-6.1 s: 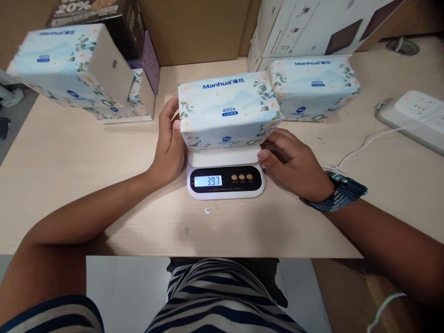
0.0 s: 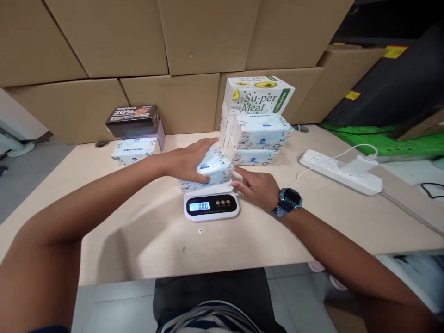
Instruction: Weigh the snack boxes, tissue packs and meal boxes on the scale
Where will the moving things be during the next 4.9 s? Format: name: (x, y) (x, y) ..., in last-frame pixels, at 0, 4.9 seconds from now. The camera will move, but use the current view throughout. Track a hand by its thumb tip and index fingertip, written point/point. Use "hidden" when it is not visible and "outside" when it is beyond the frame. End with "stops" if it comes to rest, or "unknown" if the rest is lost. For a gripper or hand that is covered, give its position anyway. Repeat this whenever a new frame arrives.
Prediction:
blue floral Manhua tissue pack: (208, 170) (278, 161)
right hand: (229, 181)/(230, 167) (290, 150)/(286, 139)

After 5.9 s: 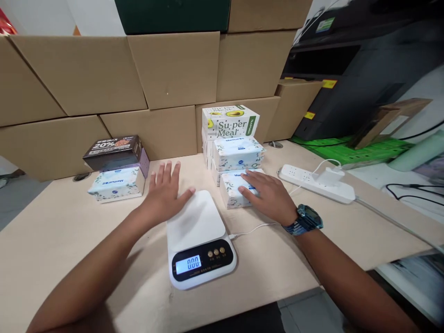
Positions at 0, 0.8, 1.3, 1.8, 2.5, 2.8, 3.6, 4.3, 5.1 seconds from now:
blue floral Manhua tissue pack: (118, 183) (118, 183) (118, 183) (117, 169) (198, 208) stops
left hand: (191, 188)/(176, 164) (104, 156)/(104, 133) unknown

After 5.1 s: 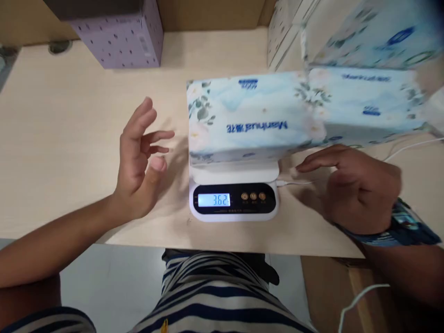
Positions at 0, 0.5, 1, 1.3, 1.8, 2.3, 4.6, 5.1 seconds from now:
blue floral Manhua tissue pack: (253, 116) (253, 116) (253, 116) (253, 116) (253, 116) hidden outside outside
dark brown BUJI snack box: (94, 7) hidden hidden hidden hidden hidden (191, 101) (226, 130)
left hand: (166, 171)/(159, 119) (190, 195)/(186, 170) (196, 194)/(183, 128) (201, 199)/(193, 135) (198, 235)/(211, 141) unknown
right hand: (331, 176)/(297, 178) (276, 177)/(290, 174) (273, 184)/(286, 156) (269, 187)/(281, 158) (258, 209)/(268, 147) unknown

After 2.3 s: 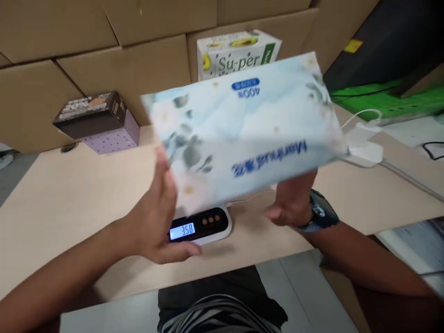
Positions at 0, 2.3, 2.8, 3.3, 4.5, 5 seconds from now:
dark brown BUJI snack box: hidden (139, 182) (181, 181) (181, 181) (188, 177) (191, 183)
left hand: (207, 255)/(197, 170) (48, 248)/(69, 191) (114, 205)/(128, 180) (138, 214)/(131, 178) (177, 227)/(164, 185) (180, 231)/(169, 188)
right hand: (253, 221)/(274, 142) (218, 233)/(203, 160) (229, 195)/(236, 157) (239, 183)/(230, 185) (235, 200)/(227, 204) (238, 195)/(225, 202)

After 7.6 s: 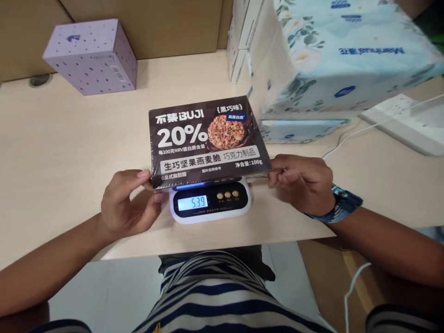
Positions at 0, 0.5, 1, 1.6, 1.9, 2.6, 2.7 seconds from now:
dark brown BUJI snack box: (208, 142) (208, 141) (208, 142) (209, 141) (209, 142) (210, 145) (213, 156)
left hand: (160, 192)/(147, 171) (161, 192)/(151, 172) (159, 192)/(152, 174) (163, 190)/(159, 176) (162, 191)/(160, 177) (164, 197)/(169, 186) (160, 210)/(167, 194)
right hand: (279, 175)/(260, 180) (262, 180)/(259, 172) (255, 178)/(256, 172) (255, 178)/(260, 168) (256, 178)/(258, 169) (262, 176)/(264, 178) (268, 185)/(266, 190)

